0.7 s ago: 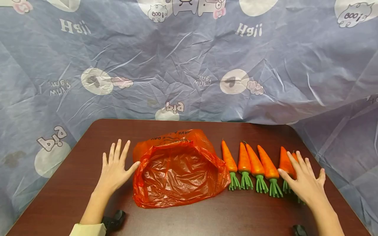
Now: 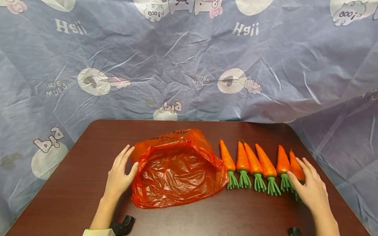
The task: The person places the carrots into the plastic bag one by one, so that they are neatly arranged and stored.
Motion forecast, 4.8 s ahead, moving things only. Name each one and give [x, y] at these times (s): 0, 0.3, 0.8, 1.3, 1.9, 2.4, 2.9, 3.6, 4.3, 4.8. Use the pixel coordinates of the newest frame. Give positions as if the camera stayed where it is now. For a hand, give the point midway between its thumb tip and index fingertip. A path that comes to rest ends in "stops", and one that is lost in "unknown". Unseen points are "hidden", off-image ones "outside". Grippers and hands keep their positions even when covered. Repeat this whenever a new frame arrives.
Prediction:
orange toy carrot: [297, 170] [297, 170] [297, 170] [297, 170] [297, 170] [298, 173] [298, 176] [299, 174] [290, 168] [276, 164]
left hand: [140, 155] [139, 156] [142, 160] [146, 163] [144, 161] [147, 163] [144, 162] [142, 161] stops
right hand: [297, 164] [303, 167] [307, 169] [306, 171] [301, 174] [303, 175] [302, 177] [304, 176] [295, 170] [282, 170]

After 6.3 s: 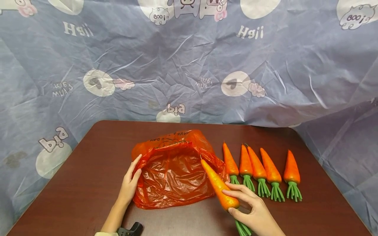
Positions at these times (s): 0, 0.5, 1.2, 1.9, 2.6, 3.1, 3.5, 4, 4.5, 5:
orange toy carrot: [223, 193] [211, 195] [193, 191] [170, 184] [156, 174] [149, 173] stops
right hand: [229, 200] [218, 203] [197, 198] [173, 189] [157, 174] [149, 172] [150, 169] [150, 170] [148, 174] [151, 174]

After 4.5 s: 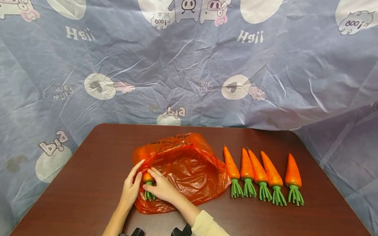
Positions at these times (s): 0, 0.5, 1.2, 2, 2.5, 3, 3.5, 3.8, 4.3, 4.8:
right hand: [149, 177] [152, 177] [163, 176] [186, 166] [203, 165] [223, 168] [249, 173] [264, 170] [289, 166] [294, 172]

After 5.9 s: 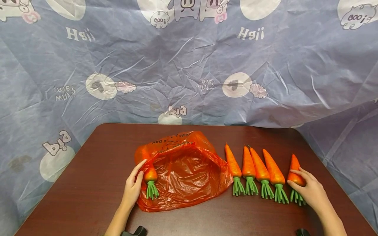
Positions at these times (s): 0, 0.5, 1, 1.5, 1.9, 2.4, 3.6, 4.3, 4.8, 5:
orange toy carrot: [296, 176] [296, 176] [292, 175] [281, 174] [263, 178] [233, 185] [189, 182] [173, 179] [167, 174] [165, 173]
right hand: [294, 176] [296, 175] [292, 176] [280, 177] [263, 185] [235, 193] [192, 189] [176, 183] [168, 176] [165, 174]

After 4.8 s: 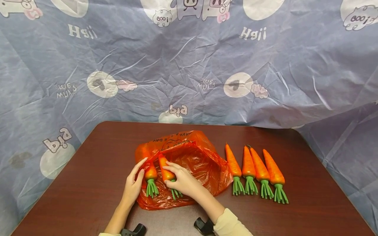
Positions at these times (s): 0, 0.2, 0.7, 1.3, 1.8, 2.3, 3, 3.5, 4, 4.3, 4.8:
right hand: [168, 174] [166, 173] [163, 170] [162, 169] [161, 170] [163, 169] [171, 169] [178, 168] [186, 167] [193, 167] [206, 169]

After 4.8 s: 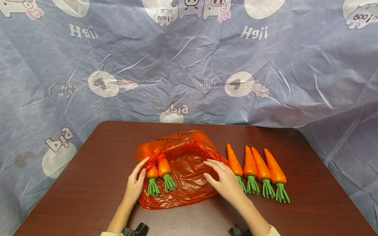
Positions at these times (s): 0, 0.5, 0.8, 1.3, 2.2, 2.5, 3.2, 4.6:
orange toy carrot: [276, 172] [276, 172] [276, 172] [276, 172] [276, 171] [276, 171] [280, 164] [245, 168]
right hand: [208, 169] [230, 167] [246, 162] [271, 159] [278, 171] [279, 173] [285, 164] [253, 169]

